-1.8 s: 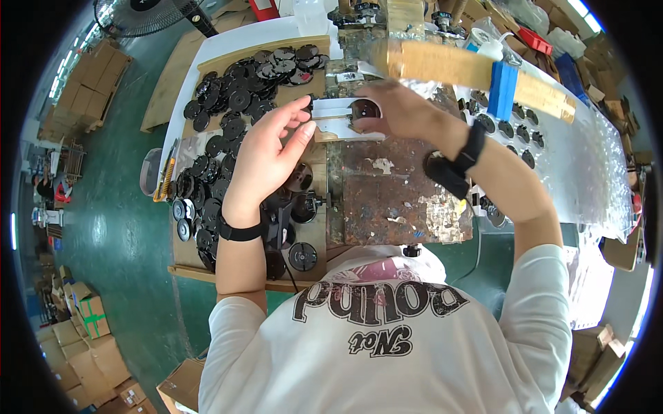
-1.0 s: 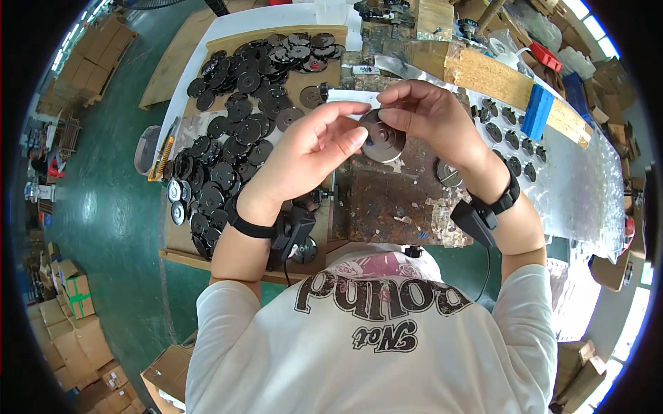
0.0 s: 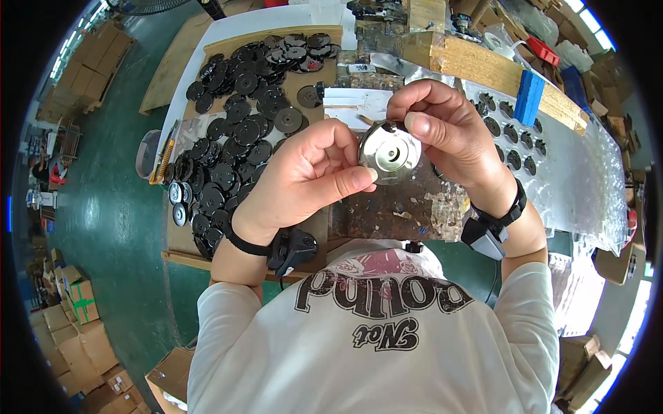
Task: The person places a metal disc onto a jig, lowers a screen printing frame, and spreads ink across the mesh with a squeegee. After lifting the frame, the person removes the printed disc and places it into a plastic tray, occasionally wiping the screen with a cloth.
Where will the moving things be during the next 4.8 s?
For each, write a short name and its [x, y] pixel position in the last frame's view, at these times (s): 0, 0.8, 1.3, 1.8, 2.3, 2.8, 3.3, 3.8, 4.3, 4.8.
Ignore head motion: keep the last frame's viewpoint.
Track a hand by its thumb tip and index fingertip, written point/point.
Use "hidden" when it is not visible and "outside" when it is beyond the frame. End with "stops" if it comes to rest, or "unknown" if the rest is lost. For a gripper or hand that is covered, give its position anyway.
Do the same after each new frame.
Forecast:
wooden screen printing frame: [495, 75] [495, 75] [495, 75] [495, 75] [495, 75] [495, 75] [493, 79] [450, 118] [424, 126] [450, 114]
wooden squeegee: [427, 14] [427, 14] [427, 14] [427, 14] [427, 14] [427, 14] [427, 14] [427, 14] [412, 100] [423, 13]
dark metal disc: [390, 153] [391, 157] [558, 181] [553, 161] stops
dark metal disc: hidden hidden hidden [303, 165] [309, 157] [358, 88] [379, 105] [372, 102] stops
left hand: [368, 177]/[345, 165] [358, 171]/[352, 149] [317, 127]/[326, 106] [290, 158]/[295, 137] [300, 158]/[304, 153] [356, 87]/[358, 77] [378, 109]/[385, 93] [368, 114]/[372, 84] [377, 157]/[372, 110] [391, 130]/[394, 94]
right hand: [416, 123]/[396, 100] [399, 130]/[381, 119] [545, 176]/[541, 173] [558, 179]/[553, 173] [544, 140]/[536, 130] [553, 123]/[544, 116] [554, 105]/[546, 85] [508, 103]/[495, 91] [422, 113]/[417, 94] [476, 45]/[470, 27]

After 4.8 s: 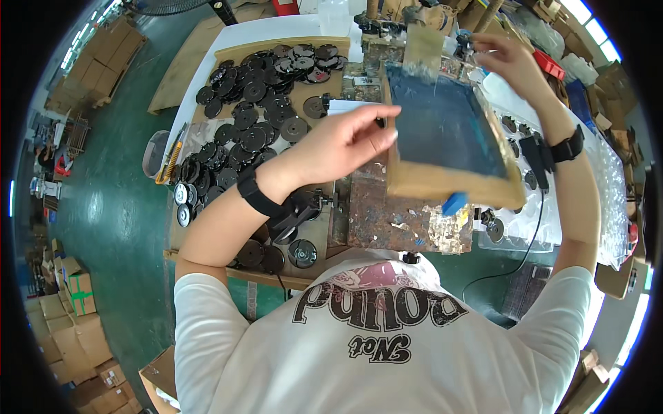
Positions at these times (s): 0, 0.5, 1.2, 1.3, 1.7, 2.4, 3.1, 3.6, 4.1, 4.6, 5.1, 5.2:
wooden screen printing frame: [448, 129] [492, 95] [492, 95] [492, 95] [492, 95] [486, 94] [439, 138] [425, 139] [452, 129] [489, 97] stops
wooden squeegee: [423, 52] [423, 52] [423, 52] [423, 52] [423, 52] [423, 52] [423, 52] [414, 131] [422, 30] stops
dark metal disc: [375, 116] [375, 116] [431, 146] [458, 153] [523, 225] [515, 232] stops
dark metal disc: [294, 129] [298, 125] [293, 117] [282, 108] [299, 110] [384, 119] [378, 118] [375, 117] [375, 117] [375, 117] [396, 109] [427, 132]
left hand: [391, 144]/[396, 108] [292, 128]/[313, 103] [291, 117]/[294, 108] [286, 111]/[287, 103] [301, 106]/[306, 88] [382, 123]/[391, 105] [368, 139]/[372, 108] [377, 169]/[372, 126] [384, 140]/[397, 99] [311, 133]/[306, 117] [308, 153]/[306, 132] [307, 152]/[302, 129]
right hand: [479, 60]/[473, 42] [414, 121]/[417, 104] [426, 134]/[425, 129] [453, 146]/[449, 138] [522, 221]/[519, 217] [531, 129]/[529, 118] [483, 99]/[472, 82] [421, 141]/[417, 120] [483, 62]/[478, 46] [426, 123]/[427, 107] [388, 118]/[390, 112] [411, 121]/[414, 116]

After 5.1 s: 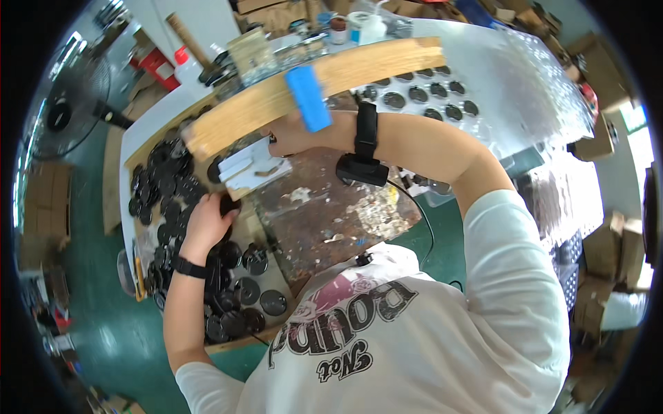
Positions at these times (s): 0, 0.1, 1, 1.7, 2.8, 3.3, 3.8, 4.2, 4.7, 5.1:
wooden screen printing frame: [309, 85] [309, 85] [309, 85] [319, 78] [305, 153] [293, 104] [310, 82] stops
wooden squeegee: [252, 54] [252, 54] [252, 54] [252, 54] [280, 150] [256, 58] stops
dark metal disc: [275, 137] [312, 139] [467, 136] stops
dark metal disc: [228, 205] [227, 203] [229, 168] [260, 159] [232, 173] [232, 173] [238, 167] [264, 144] [465, 96] [484, 129]
left hand: [234, 214]/[223, 197] [234, 213]/[220, 195] [229, 164]/[229, 146] [263, 162]/[275, 141] [288, 197]/[264, 158] [241, 172]/[232, 124] [219, 188]/[219, 172] [199, 184]/[203, 176] [236, 215]/[231, 191] [220, 201]/[216, 196]
right hand: [276, 147]/[279, 138] [298, 136]/[301, 128] [451, 106]/[449, 101] [392, 48]/[373, 38] [304, 146]/[287, 131] [367, 57]/[361, 45] [262, 160]/[261, 143] [282, 147]/[281, 133] [455, 99]/[456, 91] [484, 118]/[483, 114]

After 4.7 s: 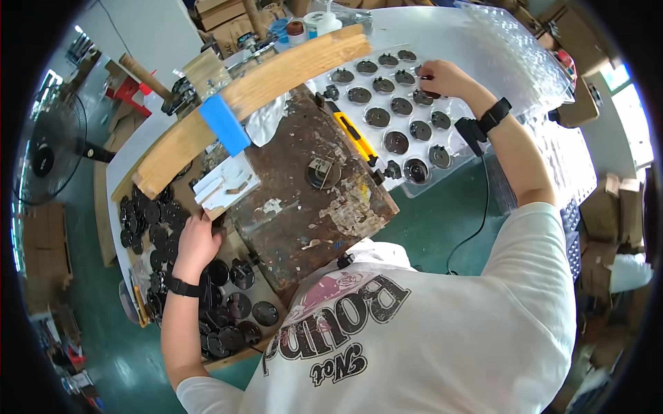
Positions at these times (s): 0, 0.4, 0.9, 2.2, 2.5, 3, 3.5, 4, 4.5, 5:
wooden screen printing frame: [243, 101] [243, 101] [243, 101] [258, 162] [261, 165] [264, 166] [232, 127] [244, 103] stops
wooden squeegee: [207, 75] [207, 75] [207, 75] [207, 75] [228, 123] [239, 152] [213, 72] stops
dark metal disc: [428, 80] [457, 110] hidden hidden hidden hidden hidden hidden hidden [456, 109]
dark metal disc: hidden [199, 220] [209, 183] [207, 189] [207, 189] [207, 189] [207, 189] [217, 181] [337, 113] [462, 146]
left hand: [219, 233]/[212, 211] [203, 222]/[198, 217] [210, 175]/[212, 161] [222, 197]/[213, 168] [262, 216]/[234, 177] [263, 215]/[235, 176] [208, 209]/[188, 162] [200, 228]/[188, 219] [202, 221]/[190, 220] [178, 214]/[174, 209]
right hand: [421, 84]/[422, 76] [457, 99]/[456, 95] [398, 68]/[394, 60] [325, 79]/[308, 77] [247, 129]/[242, 113] [267, 147]/[252, 131] [330, 74]/[317, 65] [233, 184]/[234, 165] [338, 126]/[333, 115] [451, 137]/[448, 125]

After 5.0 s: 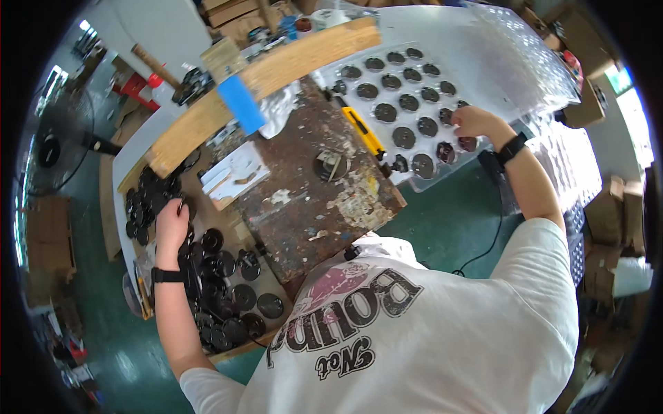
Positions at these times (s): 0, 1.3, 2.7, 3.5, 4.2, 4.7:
wooden screen printing frame: [257, 88] [277, 78] [283, 150] [265, 134] [261, 86] [261, 86]
wooden squeegee: [225, 59] [225, 59] [250, 140] [222, 66] stops
dark metal disc: [183, 208] [252, 159] [237, 163] [241, 162] [244, 160] [243, 152]
dark metal disc: hidden hidden [207, 243] [209, 244] [210, 245] [216, 226]
left hand: [185, 206]/[181, 201] [252, 162]/[244, 145] [268, 204]/[246, 173] [228, 179]/[231, 151] [214, 217]/[207, 190] [213, 232]/[209, 223]
right hand: [458, 134]/[455, 122] [354, 47]/[322, 33] [268, 142]/[257, 128] [328, 59]/[326, 55] [245, 171]/[237, 148] [244, 160]/[241, 148]

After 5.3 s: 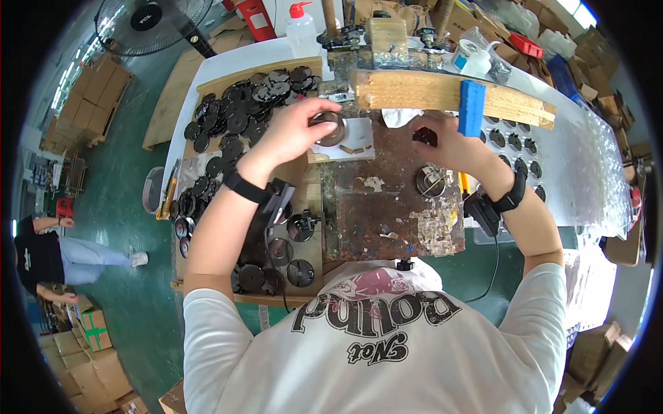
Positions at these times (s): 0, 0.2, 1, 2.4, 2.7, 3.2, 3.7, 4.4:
dark metal disc: [425, 138] [461, 142] [551, 182] [540, 221] stops
dark metal disc: [327, 128] [362, 132] [345, 137] [342, 134] [339, 136] [338, 136] [341, 136] [347, 137]
clear plastic tray: hidden hidden hidden [604, 181] [610, 174] [604, 185] [584, 191] [516, 173]
left hand: [331, 127]/[335, 110] [363, 130]/[366, 115] [337, 139]/[351, 121] [334, 139]/[349, 121] [333, 140]/[346, 122] [333, 141]/[346, 122] [335, 140]/[349, 122] [338, 143]/[353, 124]
right hand: [418, 142]/[416, 127] [451, 147]/[450, 133] [547, 176]/[551, 167] [583, 197]/[589, 191] [613, 204]/[620, 199] [603, 199]/[609, 193] [540, 217]/[548, 204] [485, 205]/[494, 188]

